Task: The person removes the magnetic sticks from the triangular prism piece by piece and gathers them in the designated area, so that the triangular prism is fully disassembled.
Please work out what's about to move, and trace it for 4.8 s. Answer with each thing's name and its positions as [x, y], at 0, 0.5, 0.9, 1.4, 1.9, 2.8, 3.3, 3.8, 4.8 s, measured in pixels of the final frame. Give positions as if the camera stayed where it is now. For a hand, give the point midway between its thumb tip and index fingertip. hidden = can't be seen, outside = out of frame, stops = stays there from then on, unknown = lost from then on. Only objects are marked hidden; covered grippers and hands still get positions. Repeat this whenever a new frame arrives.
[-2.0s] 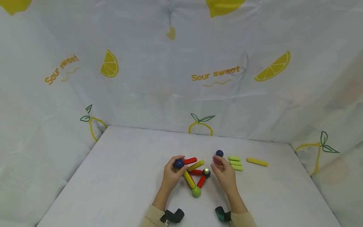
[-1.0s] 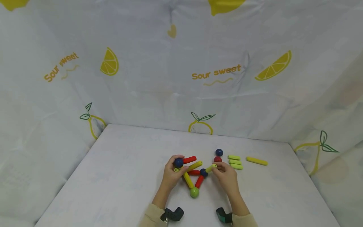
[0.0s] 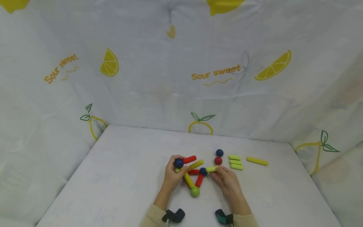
short lime-green magnetic stick: [212, 169] [233, 170] [239, 171] stops
right hand: [221, 167] [241, 171] [249, 173] [252, 171] [212, 166] [196, 159] [196, 161] [197, 161] [201, 161]

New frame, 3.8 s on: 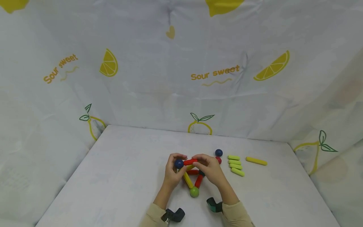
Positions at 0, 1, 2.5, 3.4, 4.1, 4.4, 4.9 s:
short red magnetic stick: [191, 162] [192, 163] [239, 175] [242, 177] stops
long yellow magnetic stick: [191, 167] [191, 169] [196, 165] [196, 165] [195, 166] [196, 166] [212, 161]
right hand: [197, 161] [201, 161] [249, 176] [246, 170] [206, 161] [207, 162] [225, 161]

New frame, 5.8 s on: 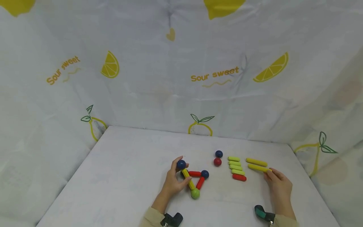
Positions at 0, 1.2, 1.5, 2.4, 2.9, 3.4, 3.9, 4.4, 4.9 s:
left hand: [191, 168] [191, 167] [190, 166] [192, 166] [190, 173] [194, 172] [198, 173] [194, 171] [191, 178]
right hand: [273, 170] [262, 164] [224, 171] [209, 177] stops

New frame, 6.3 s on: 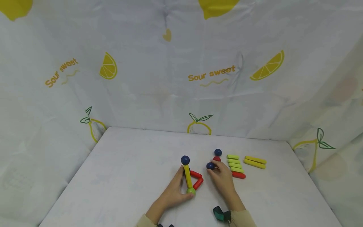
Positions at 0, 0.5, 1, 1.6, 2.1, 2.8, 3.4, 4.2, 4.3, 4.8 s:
dark blue magnetic ball: [210, 166] [205, 157] stops
dark blue magnetic ball: [185, 160] [186, 160] [187, 160] [188, 160] [188, 160] [188, 160] [189, 159] [191, 156] [192, 156] [206, 164]
left hand: [194, 179] [193, 179] [193, 179] [193, 179] [193, 177] [192, 170] stops
right hand: [213, 166] [209, 157] [209, 156] [203, 155] [191, 160] [190, 160] [191, 159] [195, 157] [196, 155] [209, 164]

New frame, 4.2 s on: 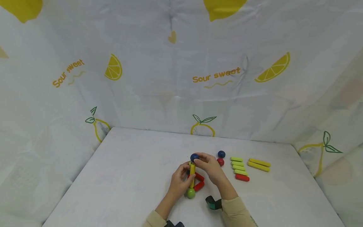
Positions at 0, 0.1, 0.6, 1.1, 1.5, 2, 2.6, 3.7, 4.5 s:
dark blue magnetic ball: [195, 158] [196, 157] [210, 166] stops
short lime-green magnetic stick: [192, 163] [192, 163] [192, 163] [191, 163] [191, 163] [192, 163] [193, 163] [200, 163] [240, 178]
right hand: [198, 158] [199, 157] [213, 166] [213, 167] [213, 166] [205, 163] [196, 165] [207, 162] [248, 178]

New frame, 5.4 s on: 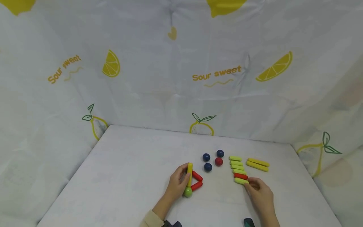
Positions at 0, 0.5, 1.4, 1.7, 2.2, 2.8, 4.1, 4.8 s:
long yellow magnetic stick: [189, 175] [189, 174] [189, 177] [192, 177] [195, 176] [208, 169] [257, 171] [258, 170]
left hand: [194, 170] [195, 171] [196, 180] stops
right hand: [253, 182] [235, 175] [194, 168] [199, 169] [202, 168] [219, 164] [275, 173] [249, 169]

